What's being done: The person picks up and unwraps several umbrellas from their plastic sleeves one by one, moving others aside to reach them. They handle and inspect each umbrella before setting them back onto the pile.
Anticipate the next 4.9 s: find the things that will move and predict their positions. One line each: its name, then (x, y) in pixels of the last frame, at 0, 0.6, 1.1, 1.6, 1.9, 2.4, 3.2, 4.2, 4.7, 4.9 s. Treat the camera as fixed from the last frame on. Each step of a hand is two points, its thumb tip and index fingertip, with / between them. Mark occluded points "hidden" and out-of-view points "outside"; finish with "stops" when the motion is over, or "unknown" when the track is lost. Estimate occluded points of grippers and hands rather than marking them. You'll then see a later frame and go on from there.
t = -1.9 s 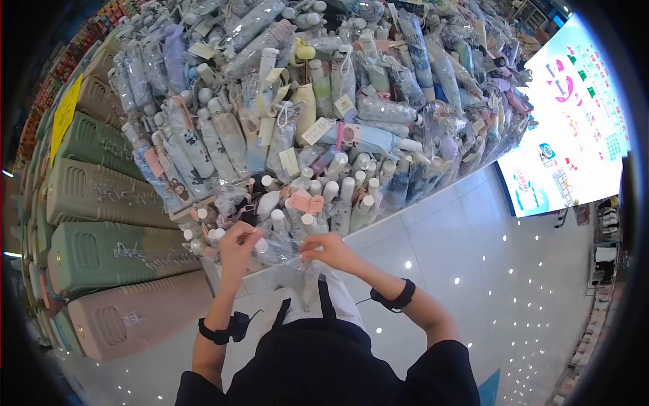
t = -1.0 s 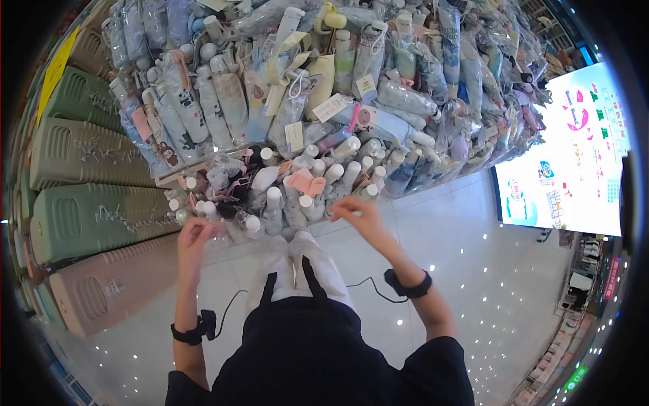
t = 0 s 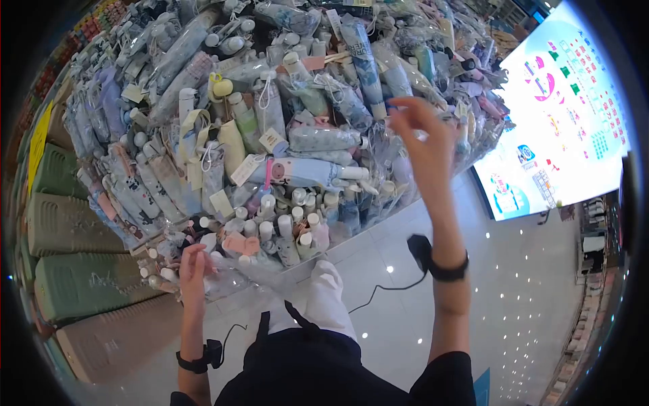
blue leaf-patterned umbrella with dark trim: hidden (380, 66) (438, 152) (419, 164) (379, 179) (367, 199) (377, 168) (364, 182) (357, 198) (355, 200)
clear plastic umbrella sleeve: (243, 274) (293, 223) (319, 219) (326, 237) (331, 253) (338, 270) (351, 257) (311, 285) (309, 296) (313, 300)
left hand: (200, 254)/(206, 250) (254, 216)/(253, 211) (285, 204)/(288, 198) (300, 223)/(300, 222) (312, 237)/(305, 225) (326, 214)/(322, 206) (330, 232)/(327, 227) (325, 214)/(321, 212) (324, 233)/(323, 223) (327, 240)/(327, 220)
right hand: (394, 116)/(396, 106) (375, 86)/(381, 79) (451, 145)/(420, 142) (420, 180)/(389, 142) (379, 188)/(361, 172) (369, 209)/(346, 200) (385, 187)/(359, 150) (363, 189)/(355, 175) (357, 211)/(345, 192) (357, 220)/(340, 201)

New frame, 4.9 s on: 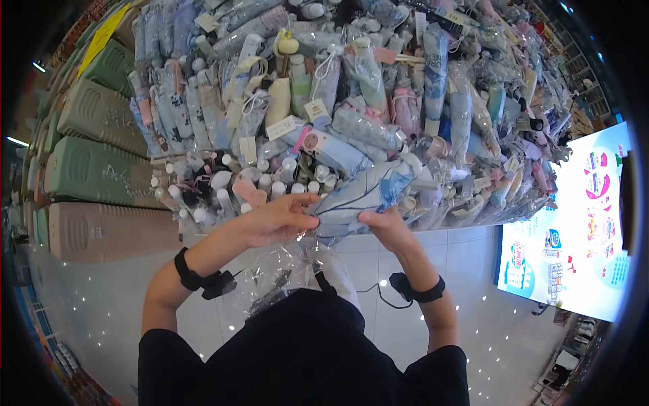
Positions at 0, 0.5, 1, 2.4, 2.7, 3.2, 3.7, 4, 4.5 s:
blue leaf-patterned umbrella with dark trim: (363, 197) (352, 197) (343, 189) (284, 224) (235, 245) (164, 267) (189, 249) (190, 252) (191, 267)
clear plastic umbrella sleeve: (279, 269) (278, 261) (292, 239) (282, 218) (232, 240) (163, 263) (189, 246) (191, 249) (191, 266)
left hand: (317, 220)/(328, 204) (310, 211)/(324, 217) (325, 222)/(333, 194) (284, 233)/(261, 186) (231, 247)/(215, 218) (155, 258)/(151, 245) (173, 234)/(168, 226) (183, 224)/(175, 220) (173, 223)/(173, 211)
right hand: (355, 216)/(350, 192) (342, 223)/(337, 192) (384, 167)/(342, 153) (295, 253)/(289, 235) (237, 261)/(241, 243) (167, 272)/(174, 260) (183, 256)/(191, 247) (186, 255)/(194, 245) (185, 271)/(197, 263)

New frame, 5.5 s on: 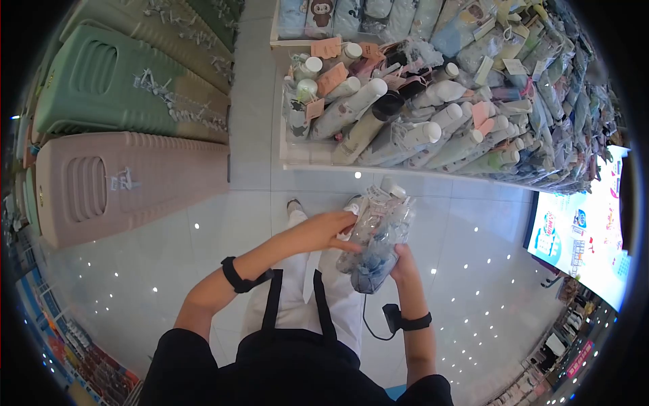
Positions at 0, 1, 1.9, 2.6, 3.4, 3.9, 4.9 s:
blue leaf-patterned umbrella with dark trim: (375, 254) (418, 255) (526, 208) (520, 202) (522, 203) (529, 201) (527, 191)
pale grey umbrella in clear wrap: (369, 223) (408, 232) (509, 191) (501, 189) (502, 187) (510, 185) (506, 178)
light blue umbrella with yellow print: (464, 25) (464, 25) (474, 5) (482, 20) (513, 12) outside hidden
left hand: (356, 251)/(352, 229) (359, 116)/(375, 102) (492, 27)/outside (508, 16)/(491, 12) (544, 4)/(525, 3) unknown
right hand: (395, 245)/(378, 226) (436, 251)/(419, 235) (540, 203)/(524, 190) (534, 194)/(517, 182) (535, 199)/(521, 184) (540, 197)/(528, 183) (540, 184)/(523, 172)

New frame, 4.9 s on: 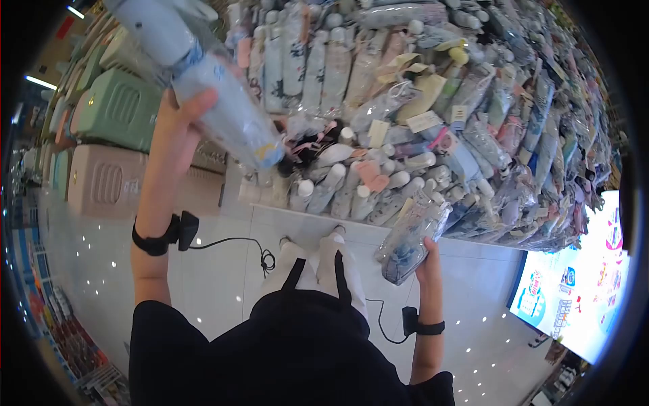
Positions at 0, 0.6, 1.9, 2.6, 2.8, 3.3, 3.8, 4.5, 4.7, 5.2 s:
blue leaf-patterned umbrella with dark trim: (413, 245) (339, 268) (322, 274) (347, 304) (376, 312) (459, 287) (479, 287) (490, 288) (494, 288) (506, 276)
pale grey umbrella in clear wrap: (403, 230) (336, 255) (320, 260) (351, 280) (378, 288) (451, 271) (470, 272) (482, 274) (487, 273) (497, 262)
light blue umbrella with yellow print: (203, 81) (215, 178) (250, 166) (245, 173) stops
clear plastic sleeve with white drawstring: hidden hidden hidden hidden hidden (512, 185) (512, 185) (514, 178) (507, 174) (542, 112)
left hand: (215, 88)/(220, 66) (229, 181)/(226, 174) (254, 173)/(245, 164) (293, 220)/(296, 218) (309, 193)/(311, 194) (409, 210)/(409, 202) (468, 163)/(476, 156) (518, 198)/(521, 189) (522, 183)/(525, 176) (555, 116)/(555, 108)
right hand: (425, 238)/(419, 226) (339, 263)/(342, 248) (320, 271)/(327, 253) (348, 306)/(354, 288) (383, 316)/(385, 297) (471, 288)/(467, 275) (493, 285)/(487, 273) (504, 288)/(497, 278) (507, 286)/(500, 276) (520, 275)/(513, 264)

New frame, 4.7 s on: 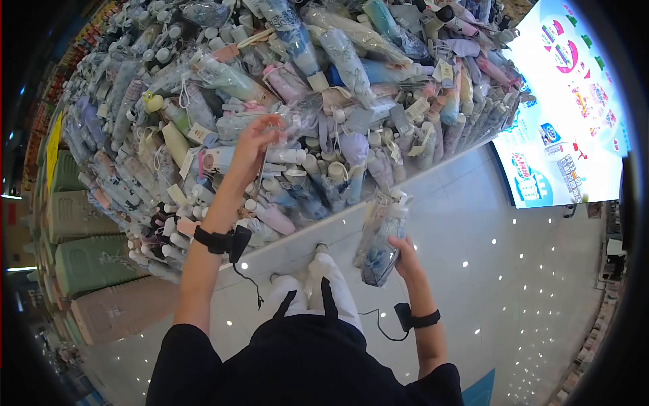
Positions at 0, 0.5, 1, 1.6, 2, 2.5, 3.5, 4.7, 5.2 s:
blue leaf-patterned umbrella with dark trim: (384, 245) (384, 225) (309, 106) (255, 82) stops
pale grey umbrella in clear wrap: (373, 230) (371, 212) (306, 98) (273, 63) stops
clear plastic sleeve with white drawstring: (299, 122) (262, 35) (157, 122) (165, 200) (187, 199) (191, 204) (124, 312) (156, 300) (172, 293)
blue umbrella with dark lettering: (294, 39) (294, 39) (294, 39) (294, 39) (291, 25) (295, 8) (151, 286) (159, 270) (163, 270)
left hand: (275, 129)/(279, 117) (208, 48)/(223, 32) (141, 190)/(130, 150) (166, 255)/(146, 217) (184, 257)/(166, 222) (190, 262)/(169, 225) (136, 341)/(125, 332) (157, 335)/(148, 321) (159, 337)/(153, 316)
right hand: (389, 238)/(383, 227) (390, 216)/(384, 204) (283, 107)/(305, 93) (250, 56)/(269, 47) (299, 48)/(312, 39) (288, 17)/(298, 16) (146, 286)/(138, 290) (157, 295)/(152, 289) (143, 291)/(146, 292)

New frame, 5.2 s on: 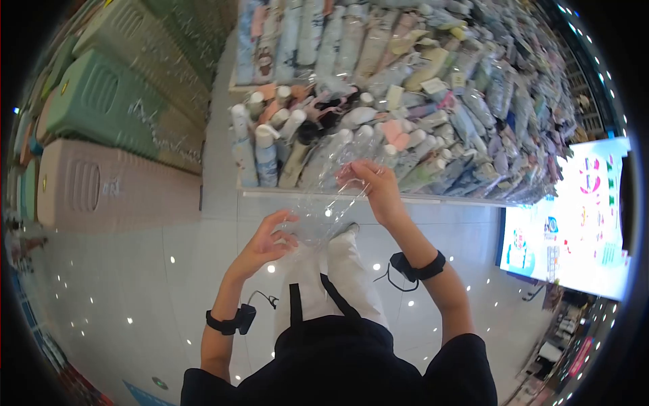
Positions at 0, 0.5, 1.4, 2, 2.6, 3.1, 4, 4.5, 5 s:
clear plastic sleeve with white drawstring: (330, 193) (416, 232) (473, 157) (473, 160) (460, 171) (455, 179) hidden hidden hidden
light blue umbrella with cartoon cow: (461, 124) (461, 124) (459, 118) (455, 108) (487, 176) (474, 197) (461, 209) (439, 216) (393, 232)
left hand: (287, 255)/(288, 214) (417, 200)/(422, 193) (464, 151)/(465, 143) (462, 160)/(463, 152) (459, 168)/(458, 159) (458, 175)/(467, 162) (467, 171)/(465, 172) (328, 197)/(328, 199) (304, 233)/(303, 233)
right hand: (357, 163)/(345, 168) (427, 209)/(420, 212) (461, 123)/(472, 104) (466, 119)/(468, 105) (511, 183)/(498, 160) (496, 207)/(489, 183) (474, 221)/(471, 188) (447, 224)/(448, 197) (401, 237)/(401, 217)

